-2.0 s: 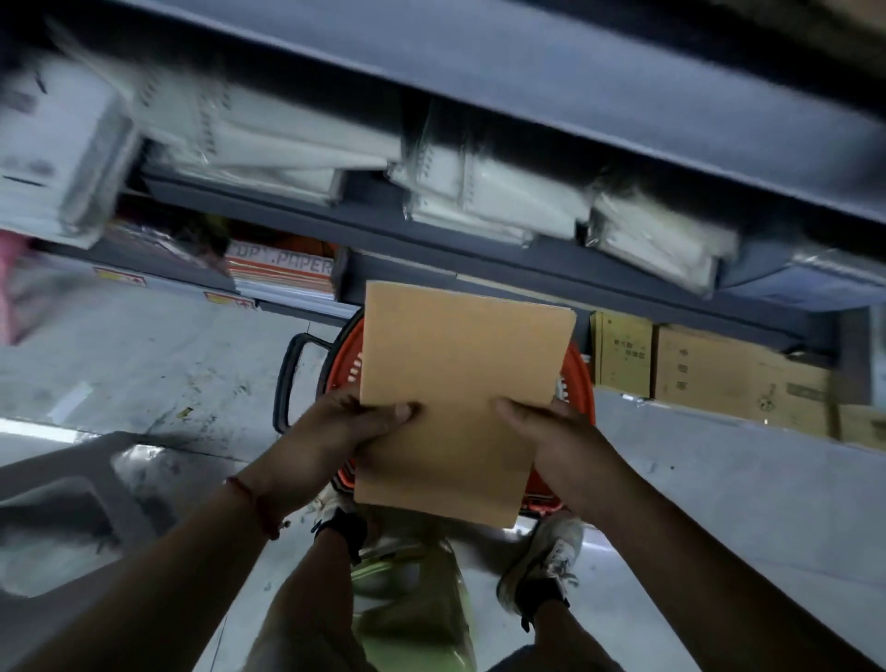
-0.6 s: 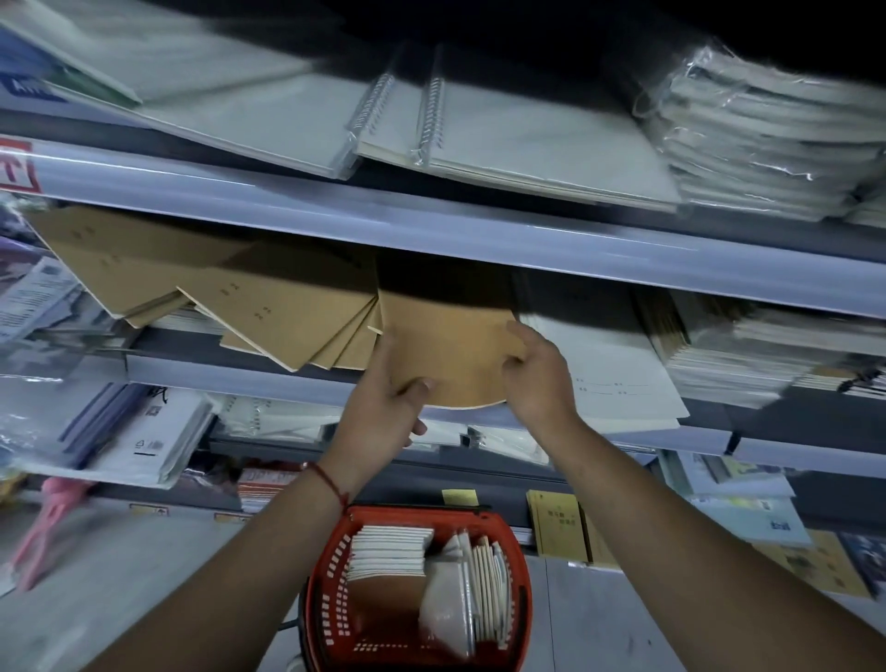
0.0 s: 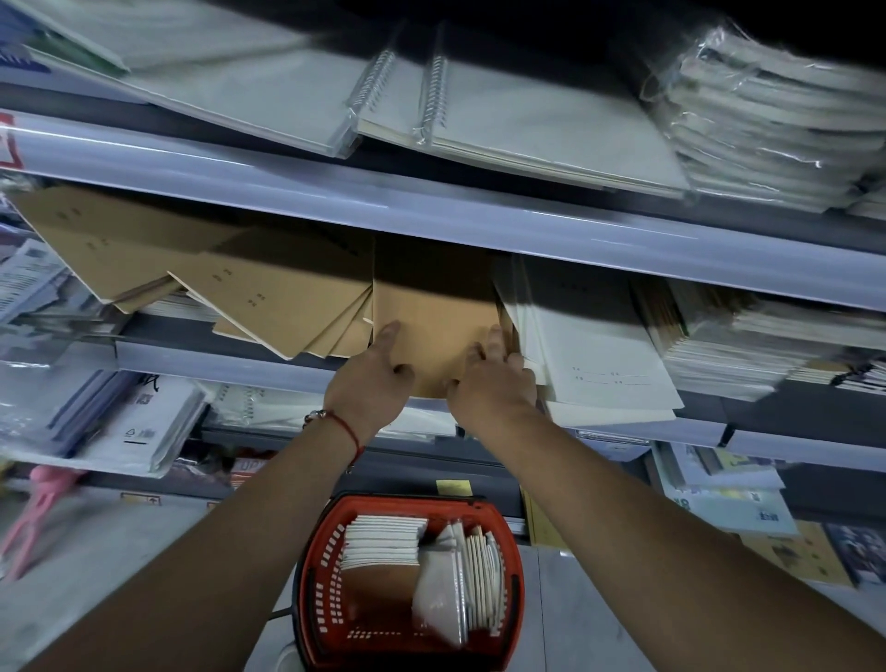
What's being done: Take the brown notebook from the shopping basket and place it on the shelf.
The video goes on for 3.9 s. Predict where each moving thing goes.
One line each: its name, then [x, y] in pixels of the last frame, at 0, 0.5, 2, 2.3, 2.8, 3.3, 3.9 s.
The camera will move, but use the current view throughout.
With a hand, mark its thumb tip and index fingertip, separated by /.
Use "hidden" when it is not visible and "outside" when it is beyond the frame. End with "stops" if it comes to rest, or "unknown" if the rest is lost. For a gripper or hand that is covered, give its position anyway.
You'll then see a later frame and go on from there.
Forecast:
brown notebook: [381, 593] [381, 593] [381, 593] [381, 588] [384, 584] [364, 560] [377, 491]
left hand: [406, 363]/[395, 315] [376, 402]/[369, 394] [348, 594]/[350, 560] [350, 597]/[355, 579] [342, 586]/[357, 572] [318, 521]/[316, 525] [337, 553]/[336, 531]
right hand: [451, 377]/[477, 337] [416, 510]/[415, 480] [410, 597]/[424, 579] [407, 591]/[411, 571] [404, 595]/[402, 583] [398, 559]/[395, 545] [427, 501]/[424, 478]

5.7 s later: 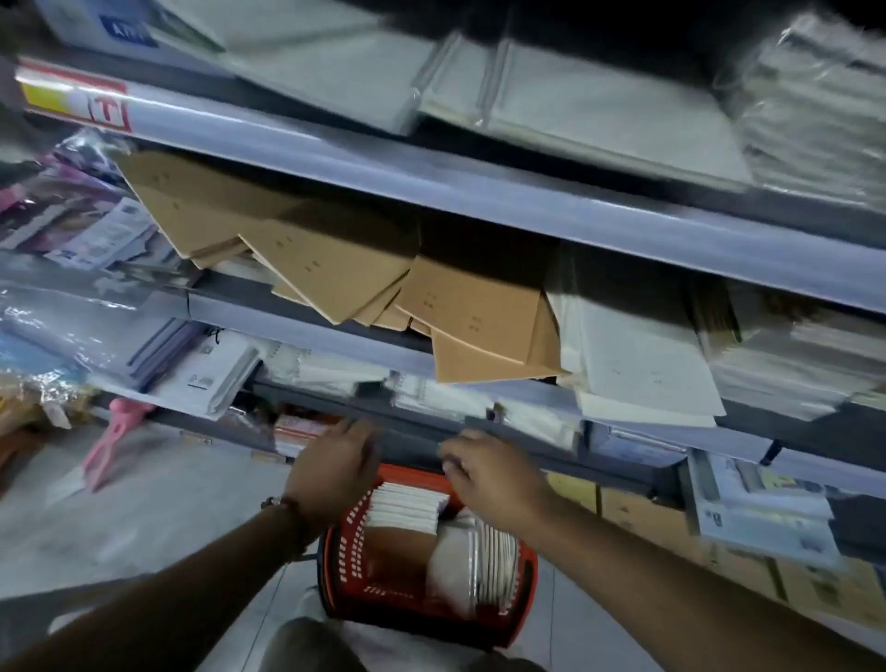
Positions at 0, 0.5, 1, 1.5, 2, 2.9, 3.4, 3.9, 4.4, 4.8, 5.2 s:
brown notebook: [397, 557] [397, 557] [397, 557] [397, 557] [405, 559] [409, 536] [422, 498] [464, 406] [478, 297] stops

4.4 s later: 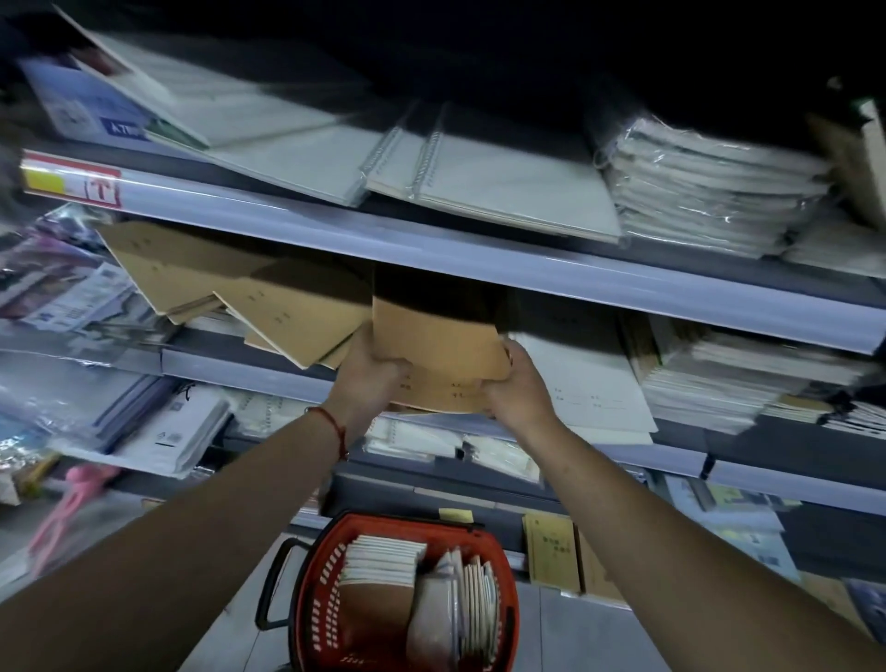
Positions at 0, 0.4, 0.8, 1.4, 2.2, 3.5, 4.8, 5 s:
brown notebook: [438, 339] [436, 335] [434, 337] [469, 346] hidden hidden hidden hidden
brown notebook: [375, 614] [375, 614] [375, 614] [375, 614] [375, 614] [378, 599] [417, 397] [422, 364]
left hand: [412, 362]/[394, 323] [403, 359]/[404, 330] [384, 369]/[380, 350] [298, 632]/[294, 610] [342, 595]/[338, 578] [335, 563]/[334, 568] [379, 401]/[388, 391] [391, 355]/[395, 334]
right hand: [481, 378]/[477, 347] [472, 388]/[482, 365] [445, 396]/[444, 383] [406, 625]/[415, 594] [407, 616]/[417, 599] [397, 592]/[398, 585] [464, 426]/[463, 398] [471, 382]/[465, 363]

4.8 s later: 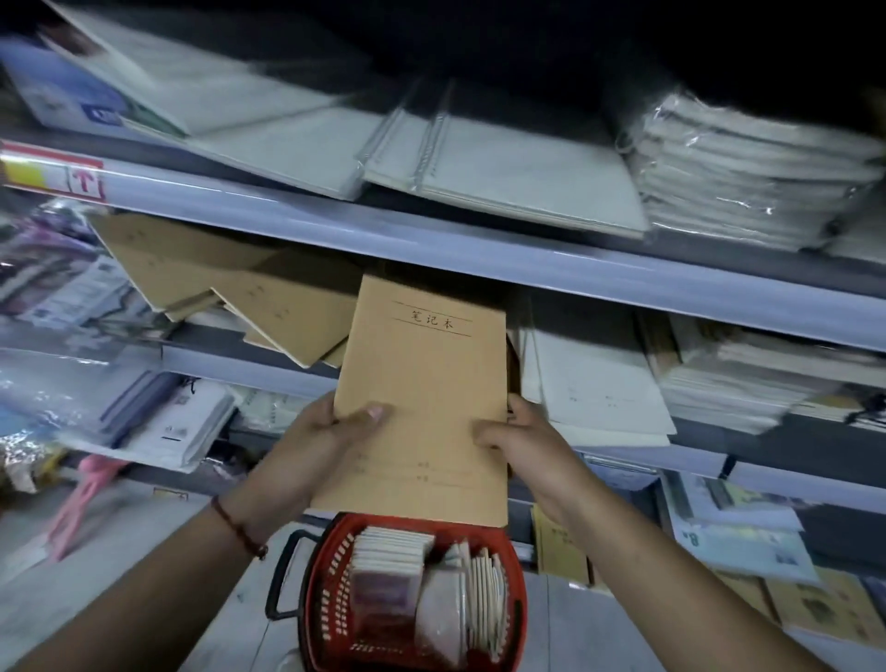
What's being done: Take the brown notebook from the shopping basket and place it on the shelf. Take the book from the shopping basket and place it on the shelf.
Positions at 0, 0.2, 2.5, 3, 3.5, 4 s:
brown notebook: [422, 398] [428, 363] hidden hidden hidden hidden
purple and white painting book: [383, 596] [383, 596] [383, 596] [384, 596] [376, 609] [349, 569]
left hand: [381, 407]/[392, 395] [393, 358]/[399, 333] [358, 587]/[358, 566] [354, 596]/[362, 580] [351, 602]/[364, 594] [308, 562]/[314, 553]
right hand: [471, 432]/[471, 401] [479, 384]/[473, 363] [420, 601]/[424, 578] [412, 603]/[413, 581] [388, 602]/[393, 590] [369, 584]/[374, 574]

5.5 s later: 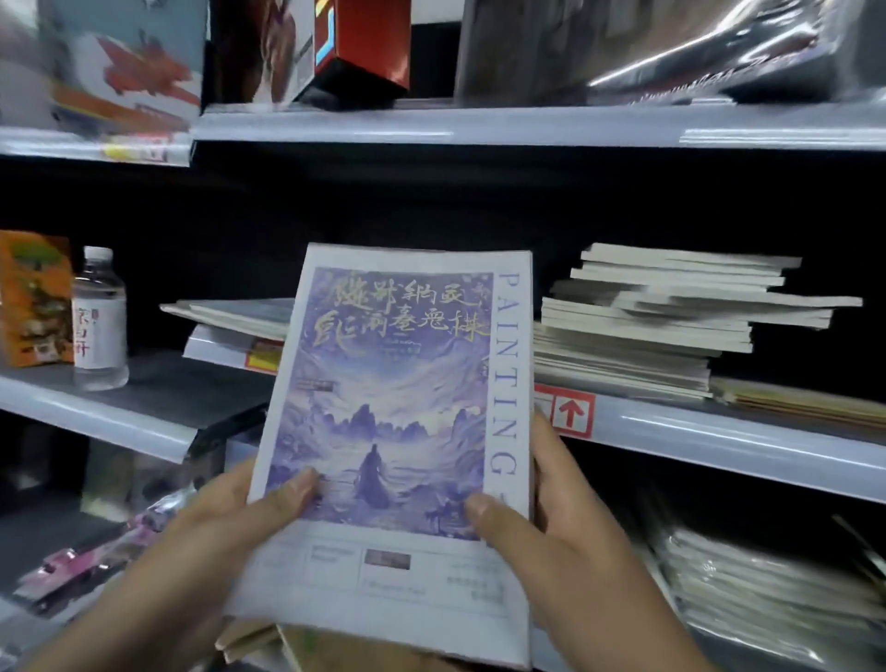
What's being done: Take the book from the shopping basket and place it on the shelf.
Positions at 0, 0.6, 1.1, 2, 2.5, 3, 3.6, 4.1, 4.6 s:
purple and white painting book: [395, 443] [434, 259] [447, 295] stops
left hand: [337, 496]/[345, 476] [376, 241]/[383, 251] [406, 255]/[379, 297] outside/[418, 667] unknown
right hand: [469, 501]/[479, 380] [503, 252]/[502, 258] [494, 318]/[475, 294] outside outside outside outside outside outside

